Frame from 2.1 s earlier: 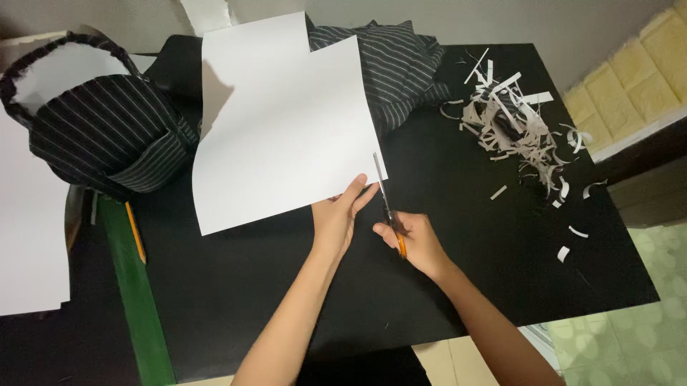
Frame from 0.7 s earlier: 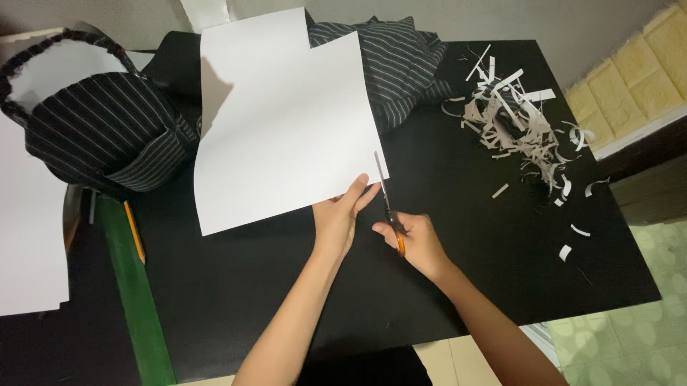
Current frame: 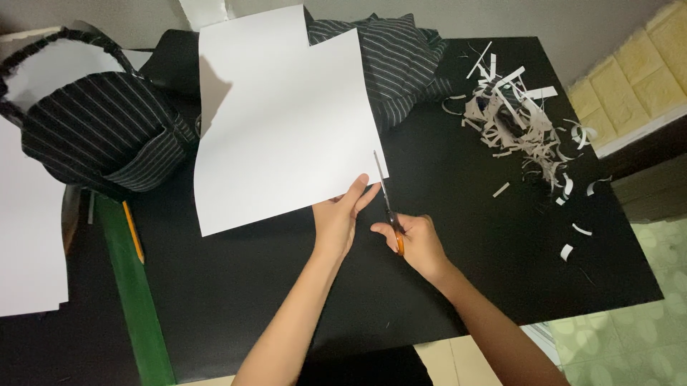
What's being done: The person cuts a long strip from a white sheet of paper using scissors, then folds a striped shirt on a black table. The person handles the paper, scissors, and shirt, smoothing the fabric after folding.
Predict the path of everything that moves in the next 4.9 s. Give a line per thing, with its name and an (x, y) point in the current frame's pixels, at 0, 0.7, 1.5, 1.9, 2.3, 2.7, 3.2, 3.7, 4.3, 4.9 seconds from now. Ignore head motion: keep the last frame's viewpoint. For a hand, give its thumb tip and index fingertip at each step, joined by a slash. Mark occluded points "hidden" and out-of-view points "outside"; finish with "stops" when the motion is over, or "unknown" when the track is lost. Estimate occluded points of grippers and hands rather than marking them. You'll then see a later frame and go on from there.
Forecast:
white paper sheet with notched corner: (282, 123) (291, 125) (296, 124) (296, 123) (296, 124) (296, 124) (299, 128) (307, 131) stops
orange-handled scissors: (389, 212) (395, 210) (398, 207) (396, 207) (396, 207) (396, 206) (404, 204) (411, 202) stops
left hand: (369, 178)/(341, 154) (376, 182)/(352, 162) (382, 181)/(371, 175) (381, 181)/(373, 180) (381, 183)/(374, 183) (382, 183)/(375, 187) (376, 188)/(375, 192) (383, 195)/(381, 202) stops
right hand: (375, 223)/(397, 244) (378, 218)/(395, 245) (381, 215)/(400, 247) (381, 217)/(400, 246) (382, 216)/(399, 246) (381, 216)/(399, 247) (393, 203)/(401, 240) (395, 202)/(409, 238) stops

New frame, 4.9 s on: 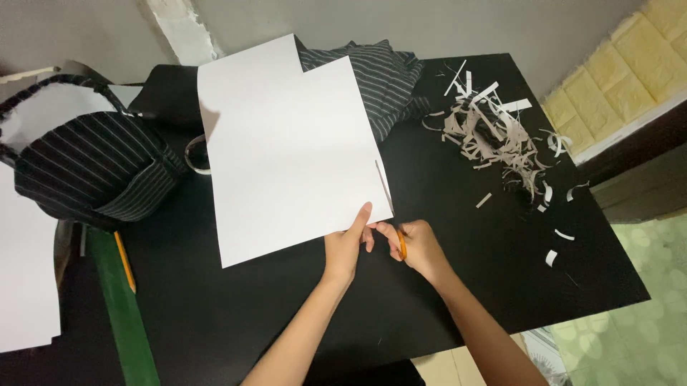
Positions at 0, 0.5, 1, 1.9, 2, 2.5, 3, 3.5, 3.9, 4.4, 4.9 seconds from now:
orange-handled scissors: (394, 218) (392, 211) (391, 214) (389, 199) (389, 199) (390, 201) (389, 201) (388, 196) stops
right hand: (374, 220)/(393, 251) (378, 211)/(392, 243) (375, 227)/(381, 246) (381, 217)/(385, 229) (382, 217)/(385, 230) (377, 217)/(385, 233) (379, 219)/(386, 231) (380, 210)/(385, 225) (381, 203)/(385, 218) (381, 205)/(383, 220) (380, 207)/(381, 222)

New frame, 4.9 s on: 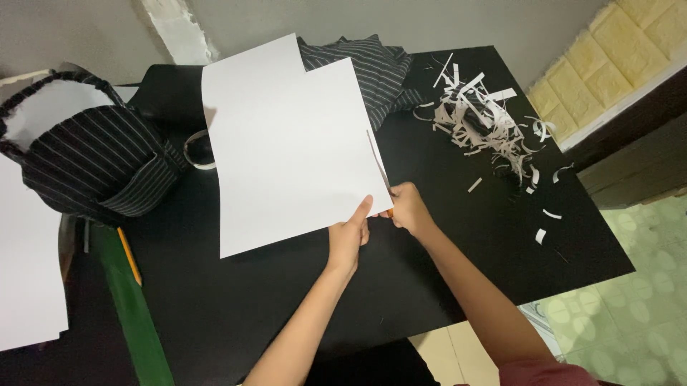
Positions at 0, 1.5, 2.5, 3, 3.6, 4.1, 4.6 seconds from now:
orange-handled scissors: (386, 181) (384, 171) (381, 171) (378, 167) (378, 170) (379, 169) (383, 160)
left hand: (370, 200)/(368, 216) (371, 201)/(373, 216) (368, 204)/(372, 221) (368, 211)/(372, 227) (365, 216)/(368, 231) (368, 213)/(372, 230) (375, 216)/(379, 231)
right hand: (378, 194)/(380, 209) (377, 181)/(380, 196) (377, 182)/(382, 198) (368, 177)/(373, 193) (374, 181)/(376, 195) (371, 180)/(374, 197) (377, 169)/(379, 185)

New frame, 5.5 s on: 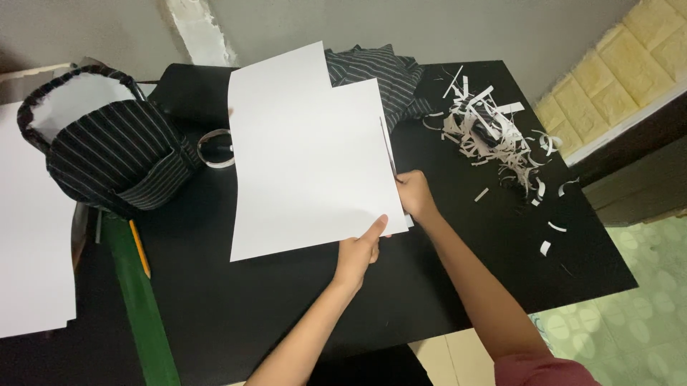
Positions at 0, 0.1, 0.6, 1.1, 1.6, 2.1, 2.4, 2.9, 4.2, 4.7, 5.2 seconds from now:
orange-handled scissors: (394, 167) (393, 167) (395, 168) (396, 157) (396, 156) (396, 156) (396, 156) (396, 148) (402, 142) stops
left hand: (384, 219)/(386, 235) (385, 220)/(388, 236) (385, 221)/(389, 239) (389, 226)/(393, 240) (388, 229)/(392, 244) (388, 228)/(391, 242) (387, 227)/(391, 243) (392, 225)/(395, 242) (396, 228)/(399, 244) (394, 235)/(397, 248) (400, 229)/(401, 245)
right hand: (387, 178)/(393, 197) (389, 177)/(394, 196) (390, 178)/(392, 193) (386, 168)/(390, 183) (391, 164)/(393, 177) (390, 165)/(394, 184) (390, 168)/(393, 184) (389, 158)/(392, 174) (395, 151)/(400, 168) (398, 147)/(399, 160) (393, 145)/(404, 165)

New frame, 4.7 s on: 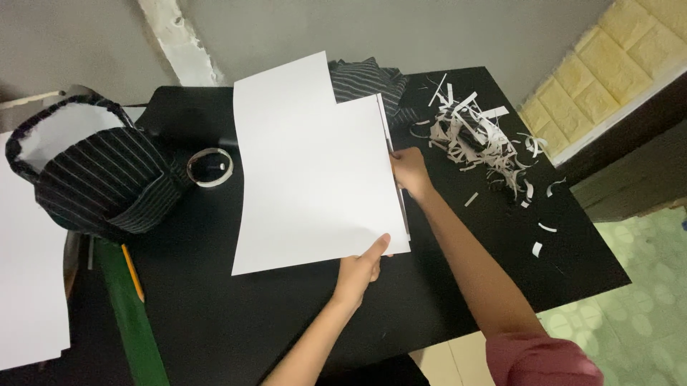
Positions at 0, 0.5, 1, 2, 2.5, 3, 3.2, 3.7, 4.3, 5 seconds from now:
white paper sheet with notched corner: (313, 172) (313, 172) (298, 172) stops
orange-handled scissors: (389, 145) (389, 149) (404, 146) (469, 180) (458, 183) (421, 212) (434, 208) (438, 214) (416, 230) (432, 201)
long white paper strip: (396, 175) (396, 178) (390, 176) (423, 224) (384, 176) (310, 192) (300, 212) (352, 231) (267, 279) (256, 289)
left hand: (384, 244)/(388, 258) (388, 239)/(391, 255) (363, 218)/(370, 238) (424, 186)/(425, 185) (377, 146)/(375, 147) (283, 165)/(286, 171) (238, 190)/(240, 187) (203, 280)/(228, 278) (284, 295)/(311, 287) (273, 377)/(279, 347)
right hand: (385, 156)/(387, 169) (380, 155)/(392, 174) (404, 152)/(415, 182) (495, 177)/(484, 218) (440, 204)/(421, 198) (394, 243)/(398, 246) (403, 236)/(403, 245) (397, 230)/(406, 233) (412, 257)/(422, 251) (367, 274)/(370, 266)

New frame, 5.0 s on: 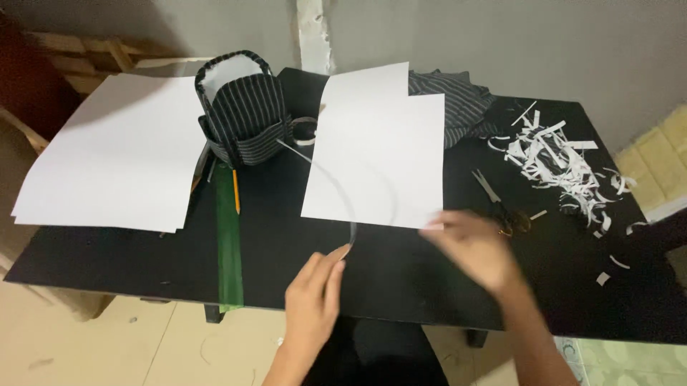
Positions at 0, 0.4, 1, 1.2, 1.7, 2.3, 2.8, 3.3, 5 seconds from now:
white paper sheet with notched corner: (376, 150) (376, 150) (376, 150) (387, 151) (503, 150) (519, 165) (532, 164) stops
long white paper strip: (343, 195) (373, 234) (415, 213) (424, 210) (549, 202) (547, 213) (545, 224) (549, 231) (662, 84)
dark striped shirt: (456, 102) (456, 102) (456, 102) (456, 102) (456, 102) (422, 107) (424, 105) hidden (426, 47)
left hand: (339, 266)/(348, 247) (350, 268)/(349, 246) (329, 242)/(334, 253) (333, 216)/(339, 213) (304, 232)/(308, 226) (401, 109)/(403, 99) (445, 51)/(444, 55) unknown
right hand: (425, 233)/(428, 230) (370, 235)/(354, 236) (437, 170)/(430, 170) (449, 159)/(440, 158) (571, 166)/(578, 168) (601, 191)/(587, 188) (594, 169)/(573, 172) (581, 171)/(569, 169) outside

